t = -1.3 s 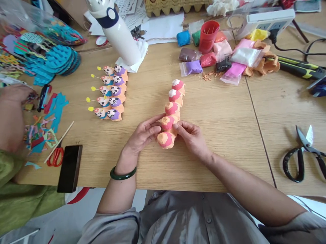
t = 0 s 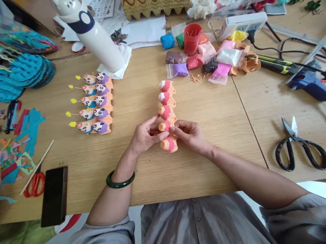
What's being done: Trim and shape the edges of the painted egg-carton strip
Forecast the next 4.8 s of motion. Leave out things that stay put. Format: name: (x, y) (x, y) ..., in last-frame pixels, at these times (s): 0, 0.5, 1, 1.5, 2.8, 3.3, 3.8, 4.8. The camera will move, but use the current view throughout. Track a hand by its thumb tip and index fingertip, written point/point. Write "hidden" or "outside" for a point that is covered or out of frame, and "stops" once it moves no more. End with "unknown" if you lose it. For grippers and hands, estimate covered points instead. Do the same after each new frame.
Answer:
left hand: (171, 135)/(163, 113) (167, 130)/(164, 110) (169, 136)/(161, 113) (167, 132)/(160, 109) (167, 130)/(161, 110) (167, 135)/(156, 107) stops
right hand: (169, 127)/(175, 135) (170, 125)/(177, 134) (168, 129)/(176, 137) (171, 126)/(177, 134) (171, 126)/(176, 134) (166, 132)/(176, 139) (168, 129)/(176, 137) (169, 128)/(175, 136)

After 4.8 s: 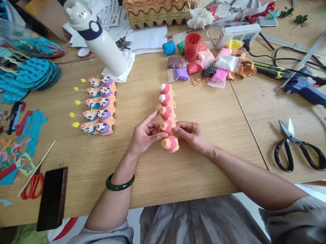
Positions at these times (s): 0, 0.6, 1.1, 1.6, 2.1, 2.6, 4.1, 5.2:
pink and orange egg-carton strip: (167, 115) (167, 117) (167, 114) (167, 113) (168, 118) (168, 118) (165, 121) (165, 121)
small lump of pink clay: (154, 133) (153, 134) (156, 133) (158, 131) hidden hidden (162, 125) (169, 130)
left hand: (169, 133)/(160, 109) (169, 137)/(159, 107) (169, 132)/(163, 111) (171, 133)/(162, 112) (172, 133)/(164, 113) (171, 132)/(163, 112) (136, 109)/(163, 111) (171, 130)/(171, 127)
right hand: (171, 128)/(177, 137) (168, 131)/(175, 139) (173, 127)/(179, 136) (170, 132)/(176, 137) (170, 131)/(175, 135) (170, 132)/(178, 137) (179, 124)/(175, 120) (171, 134)/(171, 129)

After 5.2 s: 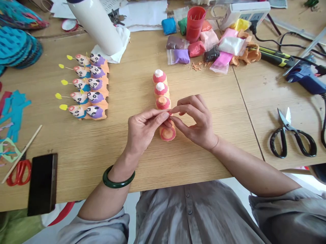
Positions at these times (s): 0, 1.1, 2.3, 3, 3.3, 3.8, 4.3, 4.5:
pink and orange egg-carton strip: (164, 104) (164, 104) (164, 104) (164, 104) (165, 103) (160, 104) (152, 97) (151, 97)
small lump of pink clay: (169, 114) (170, 114) (160, 109) hidden hidden hidden hidden hidden
tiny pinch of pink clay: hidden hidden (177, 108) (178, 105) (180, 100) (176, 104) hidden hidden
left hand: (170, 113)/(171, 112) (169, 116)/(172, 114) (158, 109)/(160, 109) (156, 109)/(153, 114) (162, 107)/(160, 108) (168, 115)/(166, 116) (165, 110)/(159, 106) (165, 108)/(159, 104)
right hand: (170, 117)/(170, 113) (170, 111)/(174, 118) (176, 104)/(178, 112) (179, 113)/(177, 107) (181, 109)/(179, 103) (181, 110)/(176, 107) (179, 116)/(167, 110) (179, 117)/(167, 109)

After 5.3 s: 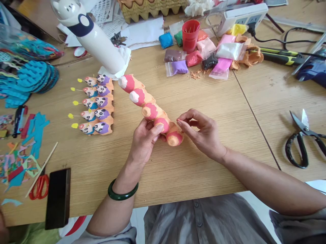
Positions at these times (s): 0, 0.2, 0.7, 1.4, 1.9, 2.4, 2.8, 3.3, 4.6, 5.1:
pink and orange egg-carton strip: (152, 113) (152, 112) (154, 113) (158, 113) (166, 116) (167, 116) (166, 117) (166, 117) (164, 113) (163, 112)
left hand: (165, 122)/(160, 118) (166, 123)/(160, 118) (168, 123)/(162, 118) (168, 123)/(163, 122) (171, 126)/(168, 125) (172, 128)/(169, 123) (173, 129)/(169, 123) (172, 129)/(168, 125) (166, 126)/(167, 121) (166, 126)/(166, 119)
right hand: (176, 121)/(179, 126) (176, 122)/(176, 126) (176, 122)/(175, 124) (176, 121)/(183, 135) (170, 130)/(188, 140) (168, 131)/(191, 137) (169, 128)/(189, 138) (171, 130)/(190, 138) (170, 135)/(173, 137) (173, 125)/(172, 135)

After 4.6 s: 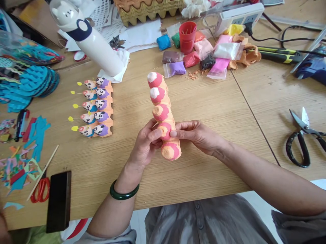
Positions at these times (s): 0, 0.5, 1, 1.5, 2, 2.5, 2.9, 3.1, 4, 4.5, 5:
left hand: (164, 127)/(165, 122) (164, 127)/(164, 120) (167, 128)/(165, 120) (167, 128)/(165, 119) (167, 128)/(168, 121) (171, 132)/(168, 121) (170, 132)/(167, 122) (171, 134)/(168, 123) (171, 137)/(169, 124) (171, 135)/(168, 124) (170, 132)/(167, 123)
right hand: (168, 136)/(172, 138) (170, 126)/(170, 136) (170, 128)/(172, 137) (170, 127)/(170, 137) (173, 126)/(172, 137) (171, 133)/(174, 137) (171, 126)/(175, 135) (171, 128)/(175, 137) (170, 130)/(175, 139) (171, 125)/(173, 137) (171, 130)/(171, 136)

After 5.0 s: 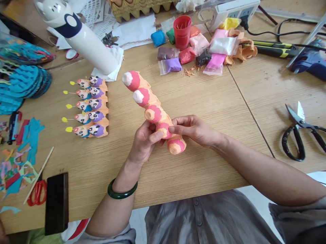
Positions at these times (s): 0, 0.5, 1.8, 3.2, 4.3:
pink and orange egg-carton strip: (154, 113) (156, 116) (152, 111) (156, 122) (149, 121)
left hand: (165, 130)/(163, 121) (168, 133)/(166, 124) (166, 135)/(162, 123) (164, 136)/(163, 131) (158, 128)/(164, 115)
right hand: (166, 128)/(167, 134) (166, 125)/(172, 134) (175, 116)/(168, 126) (165, 131)/(174, 138) (163, 134)/(170, 139)

